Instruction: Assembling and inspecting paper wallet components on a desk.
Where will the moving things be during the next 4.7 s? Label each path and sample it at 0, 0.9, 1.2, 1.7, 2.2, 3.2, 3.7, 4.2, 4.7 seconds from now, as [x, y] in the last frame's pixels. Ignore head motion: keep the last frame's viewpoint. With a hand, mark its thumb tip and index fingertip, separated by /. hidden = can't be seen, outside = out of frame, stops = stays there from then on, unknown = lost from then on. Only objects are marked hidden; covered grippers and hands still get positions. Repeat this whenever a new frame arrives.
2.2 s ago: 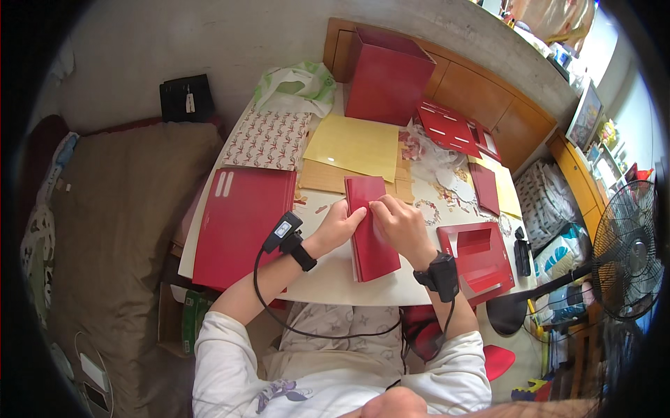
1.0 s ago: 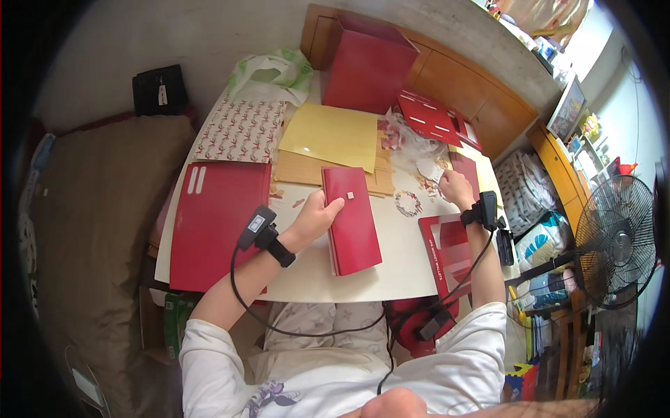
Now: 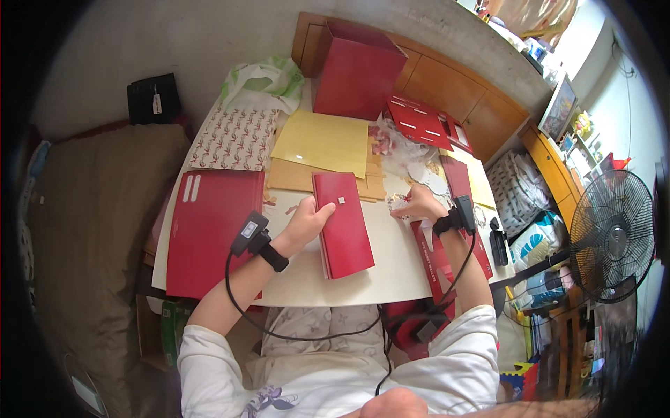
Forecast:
stack of red paper wallets: [343, 226] [343, 220] [343, 223] [336, 223] [343, 233] [369, 264] [485, 239] [453, 246] [396, 292]
round paper wreath ornament: [399, 206] [351, 203] [351, 205] [347, 208] [370, 236] [419, 278] [515, 258] [484, 260] [441, 298]
red windowed packaging sleeve: [445, 258] [445, 258] [445, 258] [445, 258] [445, 258] [445, 258] [445, 258] [423, 263] [372, 269]
left hand: [334, 205]/[340, 208] [331, 202]/[337, 186] [320, 190]/[337, 184] [338, 205]/[338, 192] [343, 227]/[343, 208] [350, 279]/[353, 262] [404, 233]/[398, 222] [407, 276]/[412, 261] [358, 295]/[373, 255]
right hand: [394, 216]/[411, 198] [360, 199]/[369, 196] [358, 200]/[367, 195] [349, 206]/[364, 196] [353, 228]/[363, 200] [408, 260]/[402, 247] [501, 250]/[503, 241] [472, 253]/[471, 244] [426, 283]/[417, 272]

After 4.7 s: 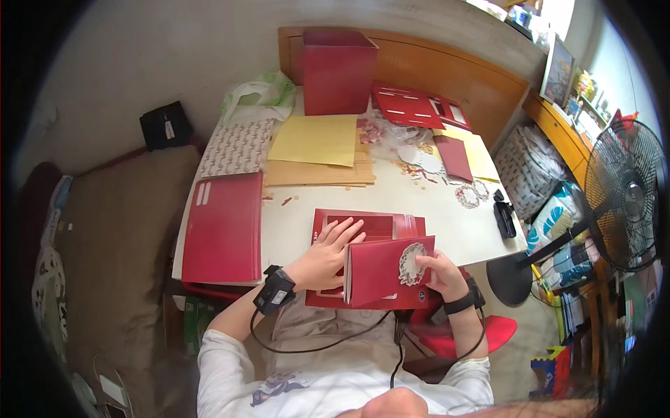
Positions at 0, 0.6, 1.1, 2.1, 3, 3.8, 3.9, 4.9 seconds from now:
stack of red paper wallets: [389, 270] [354, 267] [357, 258] [425, 246] [409, 247] [368, 241] stops
round paper wreath ornament: [412, 264] [378, 260] [380, 255] [441, 248] [429, 250] [387, 246] [388, 247] [391, 250]
red windowed packaging sleeve: [368, 251] [346, 269] [347, 259] [346, 257] [350, 251] [351, 255] [353, 255] [359, 256]
left hand: [353, 274]/[362, 235] [347, 271]/[356, 233] [354, 266]/[363, 247] [346, 276]/[351, 250] [350, 272]/[355, 250] [327, 233]/[310, 188] [329, 235]/[309, 185] [332, 238]/[314, 193]
right hand: [418, 259]/[409, 249] [382, 253]/[373, 247] [387, 249]/[377, 242] [446, 245]/[443, 235] [433, 248]/[432, 237] [427, 230]/[402, 229] [432, 228]/[400, 227] [428, 237]/[406, 231]

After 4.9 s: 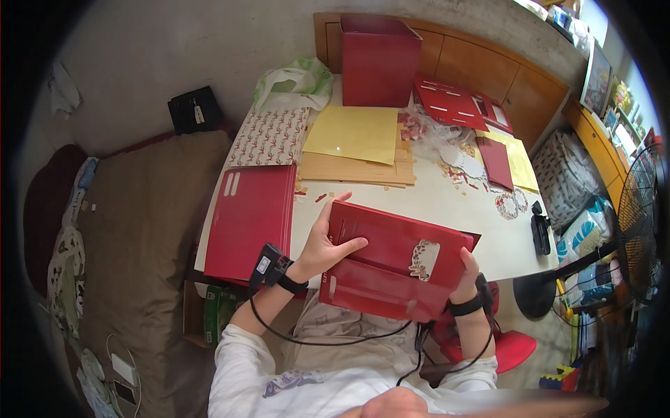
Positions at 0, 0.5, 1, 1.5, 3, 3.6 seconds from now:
stack of red paper wallets: [404, 252] [394, 234] [394, 234] [385, 228] [374, 227] [374, 228]
round paper wreath ornament: [425, 259] [415, 237] [415, 237] [405, 229] [393, 226] [394, 227]
red windowed packaging sleeve: [392, 262] [383, 252] stops
left hand: [365, 243]/[349, 193] [355, 230]/[337, 191] [357, 235]/[340, 194] [349, 228]/[333, 195] stops
right hand: [464, 249]/[442, 240] [449, 240]/[449, 228] [446, 242]/[446, 238] [450, 244]/[443, 230] [436, 259]/[448, 219] [437, 262]/[449, 222]

